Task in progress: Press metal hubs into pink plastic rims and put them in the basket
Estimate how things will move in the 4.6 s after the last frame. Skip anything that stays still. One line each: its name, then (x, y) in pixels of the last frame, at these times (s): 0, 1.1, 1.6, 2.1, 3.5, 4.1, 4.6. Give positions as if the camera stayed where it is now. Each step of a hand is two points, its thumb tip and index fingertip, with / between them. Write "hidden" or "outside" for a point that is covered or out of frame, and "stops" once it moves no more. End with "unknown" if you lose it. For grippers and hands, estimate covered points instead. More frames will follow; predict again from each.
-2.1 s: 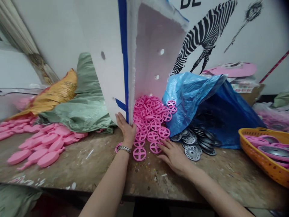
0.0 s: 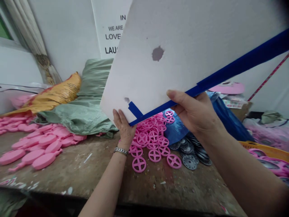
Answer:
white foam box with blue tape: (181, 54) (62, 42) hidden hidden (131, 122) stops
pink plastic rim: hidden hidden hidden hidden (180, 161) (180, 166) (180, 173)
left hand: (138, 121)/(118, 109) (54, 109)/(41, 100) unknown
right hand: (165, 92)/(169, 89) (168, 163)/(157, 153) (185, 179)/(172, 170) (190, 192)/(180, 184) (185, 176)/(178, 167) (185, 173)/(181, 173) (193, 164)/(195, 158)

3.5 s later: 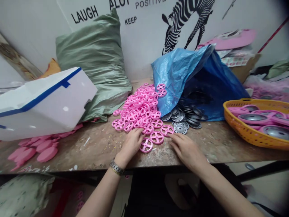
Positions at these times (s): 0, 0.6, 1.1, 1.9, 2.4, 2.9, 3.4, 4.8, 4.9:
pink plastic rim: (167, 130) (165, 134) (165, 140) (168, 139) (178, 145) (181, 146) (186, 149) (275, 111) (273, 114)
round metal hub: (181, 128) (181, 128) (182, 127) (187, 131) (184, 142) (183, 149) (186, 152) (275, 112) (273, 115)
left hand: (144, 134)/(146, 130) (157, 135)/(155, 135) (165, 139)/(161, 139) (164, 142)/(166, 140) (172, 148)/(174, 137) (185, 149)/(182, 146) (186, 153)/(187, 153) (160, 143)/(159, 134) (159, 143)/(157, 134)
right hand: (172, 141)/(165, 136) (170, 139)/(167, 140) (180, 130)/(183, 125) (190, 130)/(191, 132) (187, 138)/(190, 141) (185, 144)/(184, 140) (188, 153)/(184, 151) (276, 114)/(276, 103) (276, 114)/(276, 103)

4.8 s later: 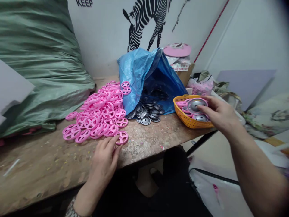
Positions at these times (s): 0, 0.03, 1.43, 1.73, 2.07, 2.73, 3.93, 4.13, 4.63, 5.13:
pink plastic rim: (197, 105) (197, 107) (190, 113) stops
round metal hub: (197, 105) (197, 108) (190, 114) stops
pink plastic rim: (121, 137) (121, 137) (134, 140) (135, 141) (134, 140) (136, 142) (141, 148) (143, 148) (146, 147) (147, 146)
round metal hub: hidden hidden (146, 122) (147, 129) (147, 129) (145, 137) (141, 150) (144, 151) (146, 149) (148, 147)
left hand: (121, 146)/(120, 136) (120, 146)/(119, 136) (138, 147)/(133, 134) (137, 145)/(133, 134) (136, 145)/(131, 132) (139, 149)/(134, 133) (141, 149)/(144, 145) (143, 151)/(146, 148) (146, 153)/(148, 145) (146, 152)/(148, 144)
right hand: (197, 107)/(198, 99) (197, 107)/(198, 99) (148, 126)/(148, 123) (148, 131)/(147, 125) (146, 132)/(148, 126) (145, 136)/(147, 136) (145, 150)/(142, 148) (145, 150)/(142, 147) (147, 145)/(147, 147) (148, 149)/(148, 146)

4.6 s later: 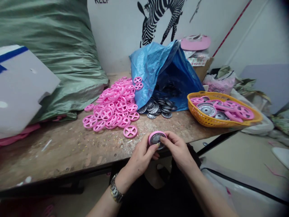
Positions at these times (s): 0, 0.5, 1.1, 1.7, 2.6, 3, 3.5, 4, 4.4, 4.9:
pink plastic rim: (158, 139) (159, 138) (163, 142) (202, 102) (200, 102) stops
round metal hub: (158, 141) (159, 139) (163, 143) (202, 102) stops
pink plastic rim: (130, 131) (130, 131) (130, 131) (130, 131) (135, 134) (143, 135) (136, 133) (137, 133) (144, 137) (146, 141)
round metal hub: hidden hidden hidden hidden (166, 115) (166, 117) (165, 116) (154, 125) (147, 136) (148, 142)
left hand: (158, 144)/(159, 137) (158, 143)/(160, 137) (160, 142)/(163, 142) (134, 134)/(128, 124) (137, 137)/(138, 136) (144, 141)/(147, 140) (133, 129)/(132, 129) (133, 129)/(134, 127) (141, 132)/(145, 133) (148, 140)/(150, 135)
right hand: (160, 137)/(159, 139) (160, 141)/(159, 138) (162, 141)/(161, 143) (207, 95)/(210, 93) (167, 120)/(167, 119) (164, 120)/(169, 118) (167, 117)/(168, 119) (158, 124)/(159, 126) (152, 132)/(153, 135) (151, 140)/(151, 135)

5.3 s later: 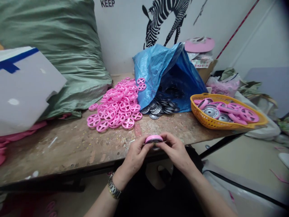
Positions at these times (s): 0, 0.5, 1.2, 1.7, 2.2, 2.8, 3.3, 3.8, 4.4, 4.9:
pink plastic rim: (154, 139) (156, 140) (157, 140) (175, 129) (219, 98) hidden hidden hidden hidden hidden
round metal hub: (154, 141) (156, 141) (157, 141) (175, 130) hidden hidden hidden hidden hidden hidden
pink plastic rim: (128, 123) (128, 123) (128, 123) (128, 123) (128, 123) (133, 124) (147, 131) (149, 134) (147, 128) (150, 134)
round metal hub: hidden hidden hidden hidden hidden hidden (171, 110) (167, 116) (162, 123) (152, 132)
left hand: (153, 143)/(157, 138) (157, 146)/(157, 133) (155, 143)/(153, 130) (154, 142)/(155, 131) (131, 128)/(129, 122) (134, 129)/(134, 129) (146, 136)/(146, 139) (149, 138)/(148, 139) (145, 127)/(142, 132) (151, 132)/(149, 134)
right hand: (156, 142)/(156, 142) (157, 140)/(159, 140) (159, 139)/(156, 139) (177, 127)/(175, 130) (222, 91)/(226, 90) (169, 116)/(166, 113) (171, 113)/(171, 115) (173, 120)/(171, 120) (169, 128)/(166, 126) (160, 137)/(156, 139)

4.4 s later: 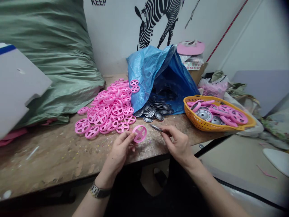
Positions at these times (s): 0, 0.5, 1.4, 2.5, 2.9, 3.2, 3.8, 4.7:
pink plastic rim: (140, 134) (143, 140) (152, 144) (150, 146) (152, 145) (159, 149) hidden hidden
round metal hub: (156, 128) (145, 138) (153, 146) (150, 146) (152, 146) (159, 150) hidden hidden
left hand: (137, 134)/(135, 139) (144, 139)/(142, 141) (150, 147)/(152, 144) (152, 151)/(151, 141) (152, 150)/(151, 139) (158, 155)/(157, 141) (142, 144)/(142, 135) (126, 131)/(124, 127)
right hand: (163, 133)/(160, 131) (154, 144)/(149, 145) (156, 145)/(153, 141) (154, 151)/(151, 144) (156, 149)/(153, 144) (159, 150)/(158, 149) unknown

